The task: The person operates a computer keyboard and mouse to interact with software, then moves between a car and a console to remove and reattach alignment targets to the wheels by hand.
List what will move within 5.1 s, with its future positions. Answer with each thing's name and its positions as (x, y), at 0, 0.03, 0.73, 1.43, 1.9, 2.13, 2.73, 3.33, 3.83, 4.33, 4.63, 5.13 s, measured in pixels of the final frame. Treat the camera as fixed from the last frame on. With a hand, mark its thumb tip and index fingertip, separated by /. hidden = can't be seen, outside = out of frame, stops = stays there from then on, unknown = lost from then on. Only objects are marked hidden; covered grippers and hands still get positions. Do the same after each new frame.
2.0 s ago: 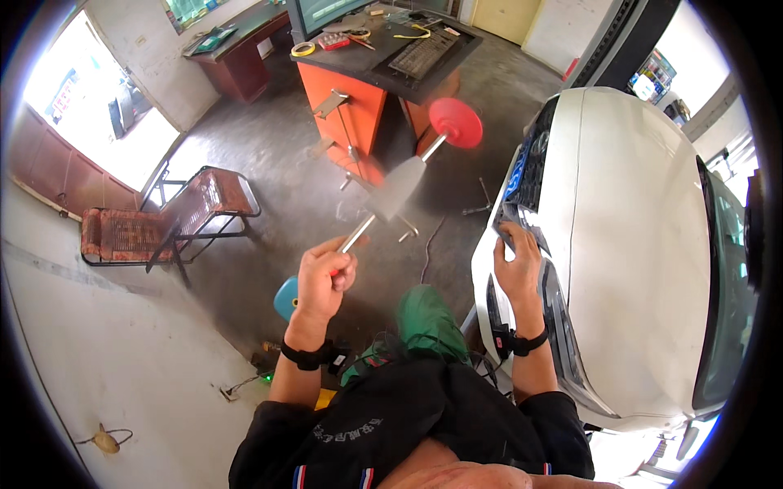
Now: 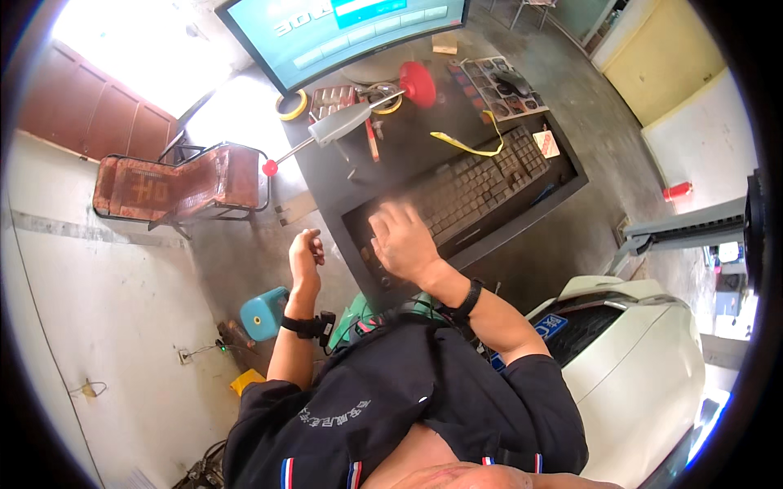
left hand: (306, 231)/(319, 232) (310, 232)/(323, 233) (347, 231)/(332, 231) (362, 225)/(329, 234) (363, 223)/(315, 239) (349, 227)/(313, 241) stops
right hand: (378, 238)/(378, 222) (378, 239)/(378, 222) (423, 188)/(426, 170) (523, 88)/(528, 81) (500, 84)/(497, 64) (500, 85)/(499, 69) (502, 85)/(501, 70) (500, 85)/(499, 71) (501, 84)/(500, 71) (503, 83)/(502, 70) (505, 84)/(506, 70) (537, 89)/(541, 72)

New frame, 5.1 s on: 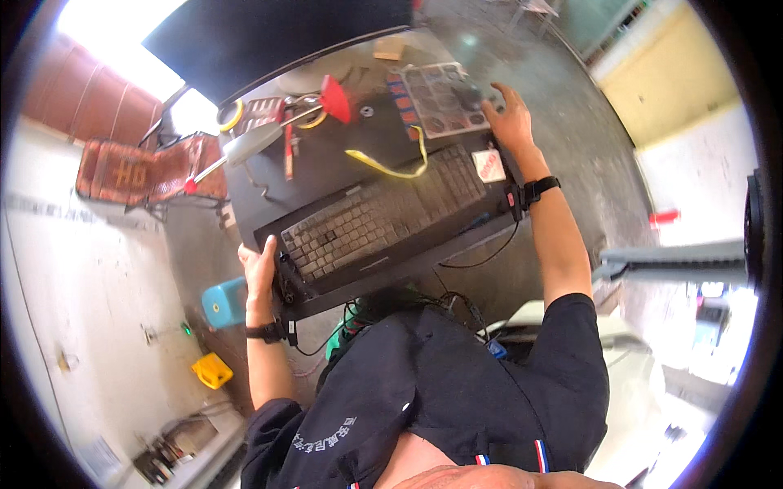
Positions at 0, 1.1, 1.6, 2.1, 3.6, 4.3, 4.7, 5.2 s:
black computer mouse: (467, 95) (467, 95) (467, 95) (467, 95) (442, 86) (451, 95) stops
left hand: (270, 237)/(245, 242) (313, 309)/(321, 319) (434, 259)/(432, 269) (481, 226)/(488, 231) (266, 307)/(260, 314) (268, 315)/(267, 316) (267, 315)/(267, 316) unknown
right hand: (487, 102)/(495, 83) (608, 250)/(605, 248) (639, 238)/(635, 237) (645, 213)/(643, 214) (437, 91)/(434, 73) (451, 99)/(443, 84) (448, 102)/(439, 89) (450, 103)/(440, 90)

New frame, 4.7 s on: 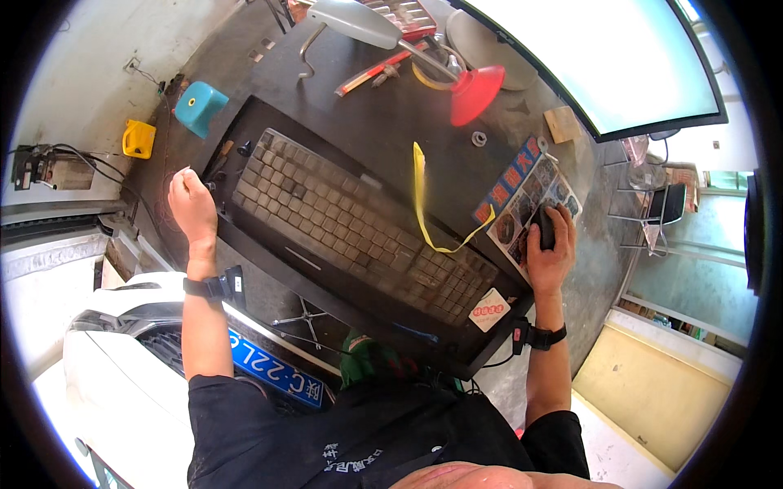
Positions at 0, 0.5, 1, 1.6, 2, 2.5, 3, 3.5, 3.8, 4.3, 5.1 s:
black computer mouse: (546, 229) (545, 230) (546, 231) (553, 222) (553, 222) (553, 223) (552, 223) (570, 232) (576, 258) hidden hidden
right hand: (539, 227)/(550, 210) (540, 229)/(550, 212) (537, 231)/(550, 213) (546, 221)/(563, 208) (545, 223)/(563, 210) (545, 221)/(561, 209) (545, 223)/(561, 211) (556, 230)/(577, 219) (605, 311)/(614, 306) (591, 397)/(590, 394) (538, 488)/(533, 488)

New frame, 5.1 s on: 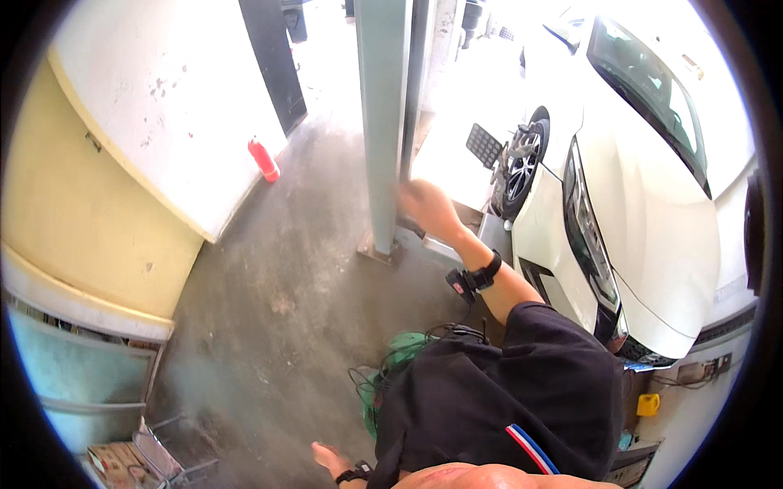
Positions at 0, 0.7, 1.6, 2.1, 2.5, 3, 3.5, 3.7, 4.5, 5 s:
metal wheel clamp with black alignment target: (502, 163) (502, 163) (502, 163) (502, 163) (502, 163) (502, 163) (511, 141) (510, 142) (504, 147) (499, 165)
left hand: (315, 443)/(324, 445) (224, 334)/(231, 341) (277, 110)/(276, 115) (343, 79)/(343, 83) (412, 78)/(411, 83) (453, 105)/(450, 109) (457, 79)/(454, 83) (462, 78)/(458, 82) (470, 126)/(466, 125) (463, 152)/(459, 155)
right hand: (403, 196)/(403, 192) (325, 122)/(327, 121) (398, 64)/(401, 66) (458, 87)/(461, 90) (489, 104)/(492, 111) (515, 134)/(525, 145) (515, 137)/(525, 150) (515, 139)/(525, 152) (516, 143)/(524, 150) (513, 143)/(521, 146)

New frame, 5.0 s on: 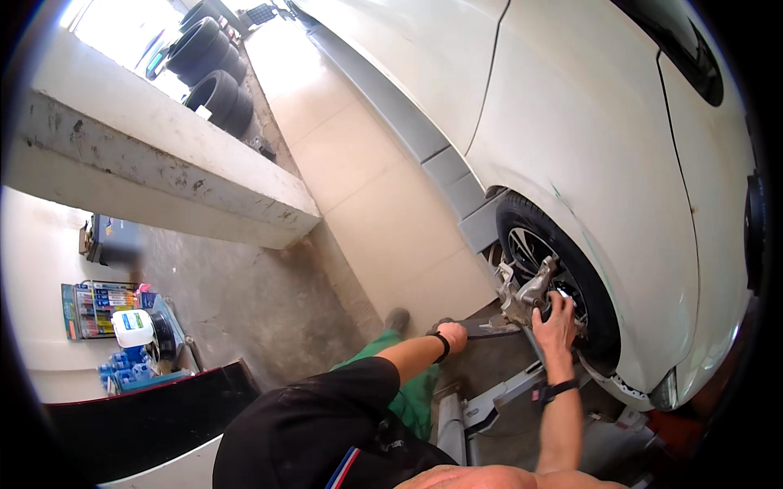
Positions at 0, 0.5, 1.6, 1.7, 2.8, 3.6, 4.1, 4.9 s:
metal wheel clamp with black alignment target: (517, 304) (522, 301) (501, 313) (494, 318) (374, 453) outside outside outside
left hand: (461, 340)/(457, 339) (459, 340)/(457, 340) (435, 340)/(433, 338) (429, 339)/(428, 338) (344, 387)/(343, 388) outside outside outside
right hand: (540, 312)/(553, 303) (539, 314)/(553, 302) (516, 340)/(523, 330) (511, 346)/(518, 335) outside outside outside unknown

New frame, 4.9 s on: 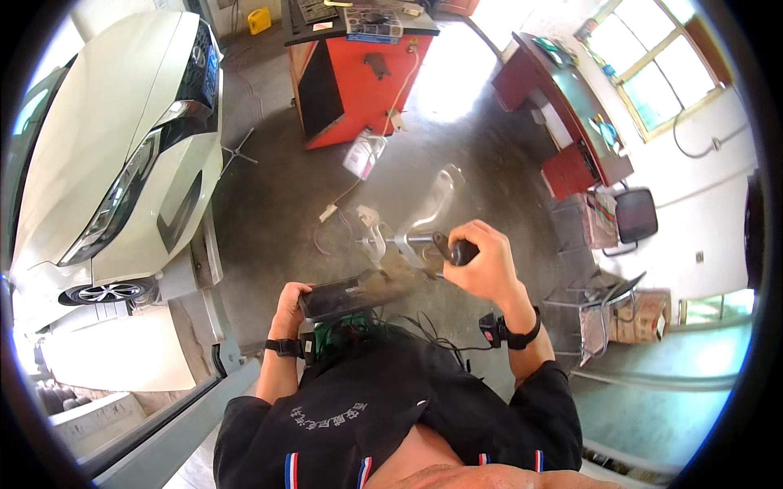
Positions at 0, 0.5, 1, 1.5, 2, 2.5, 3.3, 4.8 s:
metal wheel clamp with black alignment target: (398, 253) (374, 116) (384, 87) (385, 90) (385, 85) (382, 76) stops
left hand: (309, 287)/(317, 285) (312, 206)/(314, 205) (352, 176)/(355, 174) (372, 175)/(373, 170) (374, 163)/(374, 155) (362, 181)/(367, 179) (354, 270)/(359, 269) (393, 376)/(400, 377)
right hand: (452, 260)/(456, 243) (417, 85)/(414, 77) (412, 49)/(405, 43) (406, 51)/(399, 46) (402, 55)/(395, 51) (409, 48)/(401, 38) (412, 69)/(424, 66) (401, 89)/(397, 88)

